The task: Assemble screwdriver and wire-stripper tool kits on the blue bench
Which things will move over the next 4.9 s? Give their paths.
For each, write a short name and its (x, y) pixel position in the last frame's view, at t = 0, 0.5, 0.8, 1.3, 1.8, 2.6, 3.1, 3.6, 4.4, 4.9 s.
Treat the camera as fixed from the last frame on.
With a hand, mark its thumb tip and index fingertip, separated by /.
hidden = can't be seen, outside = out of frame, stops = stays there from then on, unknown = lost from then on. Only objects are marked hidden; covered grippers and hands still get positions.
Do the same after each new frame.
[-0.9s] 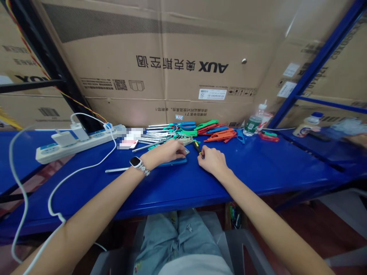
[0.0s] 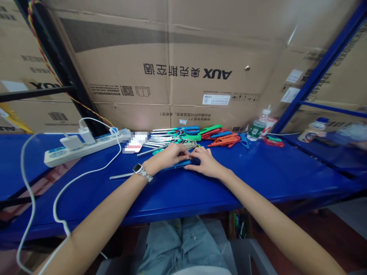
blue long-nozzle utility lighter: (177, 165) (178, 151) (178, 157) (190, 163) (190, 165) (195, 153) (186, 159) (188, 168) (191, 166) (198, 170)
small green plastic collar: hidden hidden (172, 172) (197, 181) (196, 182) (191, 157) (177, 144) (178, 148) (179, 144) (157, 118)
left hand: (190, 157)/(190, 160) (188, 139)/(188, 141) (174, 129)/(173, 133) (181, 145)/(180, 149) (179, 144)/(177, 149) (190, 165)/(190, 149) (179, 135)/(180, 146) (177, 134)/(180, 144) (181, 139)/(179, 145) (157, 110)/(158, 117)
right hand: (185, 167)/(186, 160) (187, 144)/(186, 143) (186, 135)/(183, 137) (182, 140)/(182, 146) (183, 140)/(183, 144) (204, 131)/(206, 138) (179, 146)/(179, 155) (174, 149)/(176, 156) (180, 141)/(178, 153) (181, 149)/(183, 156)

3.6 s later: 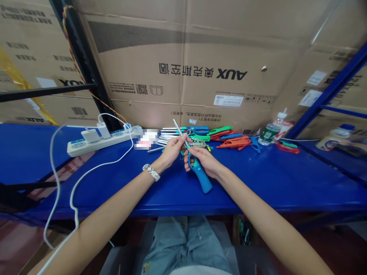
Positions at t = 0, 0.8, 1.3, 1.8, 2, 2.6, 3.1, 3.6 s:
blue long-nozzle utility lighter: (197, 167) (200, 166) (207, 170) (210, 164) (208, 165) (196, 152) (190, 145) (188, 136)
small green plastic collar: (188, 147) (189, 143) (169, 116) (178, 150) hidden hidden hidden hidden
left hand: (188, 133)/(190, 143) (192, 138)/(189, 144) (170, 108)/(170, 115) (179, 152)/(182, 153) (176, 152)/(180, 152) (193, 151)/(189, 150) (190, 144)/(186, 144) (185, 132)/(181, 137)
right hand: (185, 147)/(186, 154) (190, 140)/(188, 152) (191, 148)/(192, 155) (201, 141)/(199, 147) (199, 142)/(197, 148) (184, 136)/(184, 140) (184, 143)/(182, 138) (189, 138)/(186, 136)

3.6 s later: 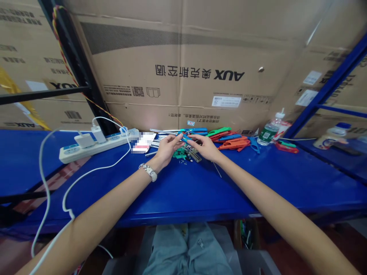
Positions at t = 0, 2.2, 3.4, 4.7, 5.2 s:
blue long-nozzle utility lighter: (187, 139) (194, 140) (208, 128) hidden hidden
left hand: (184, 134)/(180, 140) (187, 138)/(185, 134) (186, 145)/(184, 144) (224, 128)/(225, 130) (193, 137)/(194, 136)
right hand: (188, 141)/(185, 138) (194, 137)/(193, 142) (204, 130)/(203, 133) (230, 135)/(222, 126) (202, 138)/(196, 135)

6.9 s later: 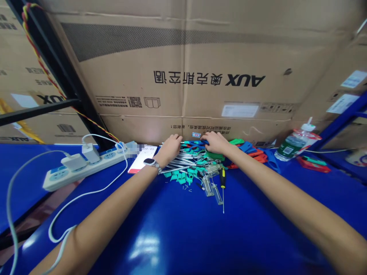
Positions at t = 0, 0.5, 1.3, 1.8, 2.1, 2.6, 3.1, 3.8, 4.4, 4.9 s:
black and yellow screwdriver: (223, 186) (223, 186) (223, 186) (223, 186) (223, 186) (245, 191) (245, 191) (242, 186) (230, 170) (224, 177)
blue long-nozzle utility lighter with green collar: (196, 143) (196, 135) (198, 203) (199, 203) (199, 201) (204, 195) (211, 191) (207, 191) (207, 191) (188, 197)
left hand: (178, 144)/(182, 144) (181, 137)/(183, 138) (196, 213)/(199, 200) (200, 215)/(201, 202) (201, 214)/(201, 200) (219, 209)/(214, 196) (241, 197)/(234, 194) (242, 193)/(234, 194) (218, 192)/(214, 190) (200, 209)/(196, 197)
right hand: (206, 144)/(201, 141) (207, 139)/(205, 135) (215, 189)/(219, 188) (208, 188)/(217, 189) (215, 176)/(214, 172) (243, 188)/(244, 182) (248, 184)/(254, 186) (239, 181)/(251, 178) (223, 164)/(225, 161) (214, 174)/(217, 167)

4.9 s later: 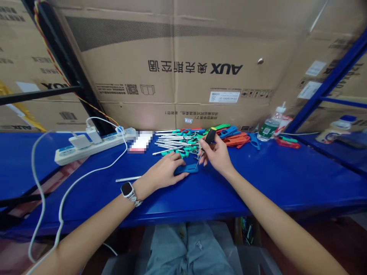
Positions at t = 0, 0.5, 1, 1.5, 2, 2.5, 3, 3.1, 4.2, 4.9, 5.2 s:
black and yellow screwdriver: (206, 144) (202, 146) (201, 152) (202, 155) (211, 149) hidden hidden hidden (201, 154) (205, 151) (205, 148)
left hand: (190, 174)/(187, 167) (194, 172)/(192, 164) (195, 172)/(193, 164) (195, 173)/(192, 166) (202, 133)/(203, 134) (197, 132)/(202, 133) (198, 131)/(203, 129) (201, 134)/(202, 131) (204, 137)/(199, 132) (198, 135)/(202, 134) (199, 137)/(194, 133)
right hand: (198, 140)/(202, 139) (191, 140)/(197, 139) (186, 149)/(193, 145) (192, 151)/(194, 150) (188, 152)/(191, 154) (187, 149)/(191, 150) (187, 151)/(191, 153) (186, 151)/(189, 151) (186, 150)/(193, 148) (188, 150)/(190, 150) (185, 150)/(193, 150)

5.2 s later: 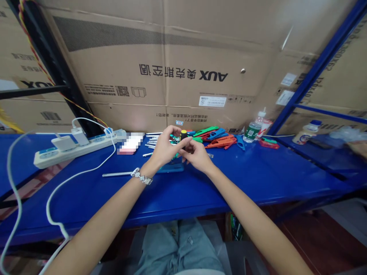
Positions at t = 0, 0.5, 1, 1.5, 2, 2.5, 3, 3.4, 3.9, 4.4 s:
black and yellow screwdriver: (183, 144) (185, 145) (183, 145) (184, 146) (183, 147) (183, 147) (184, 146) (186, 146) (186, 146) (190, 137)
left hand: (188, 138)/(183, 135) (188, 139)/(186, 133) (190, 140)/(185, 135) (189, 137)/(184, 134) (188, 137)/(188, 134) (176, 139)/(175, 143) (183, 172)/(184, 166) stops
right hand: (175, 151)/(183, 151) (176, 151)/(185, 151) (177, 152)/(186, 152) (177, 151)/(187, 152) (176, 151)/(180, 152) (177, 152)/(179, 152) (178, 149)/(181, 150) (174, 150)/(183, 148) (174, 148)/(185, 147) (183, 140)/(183, 143)

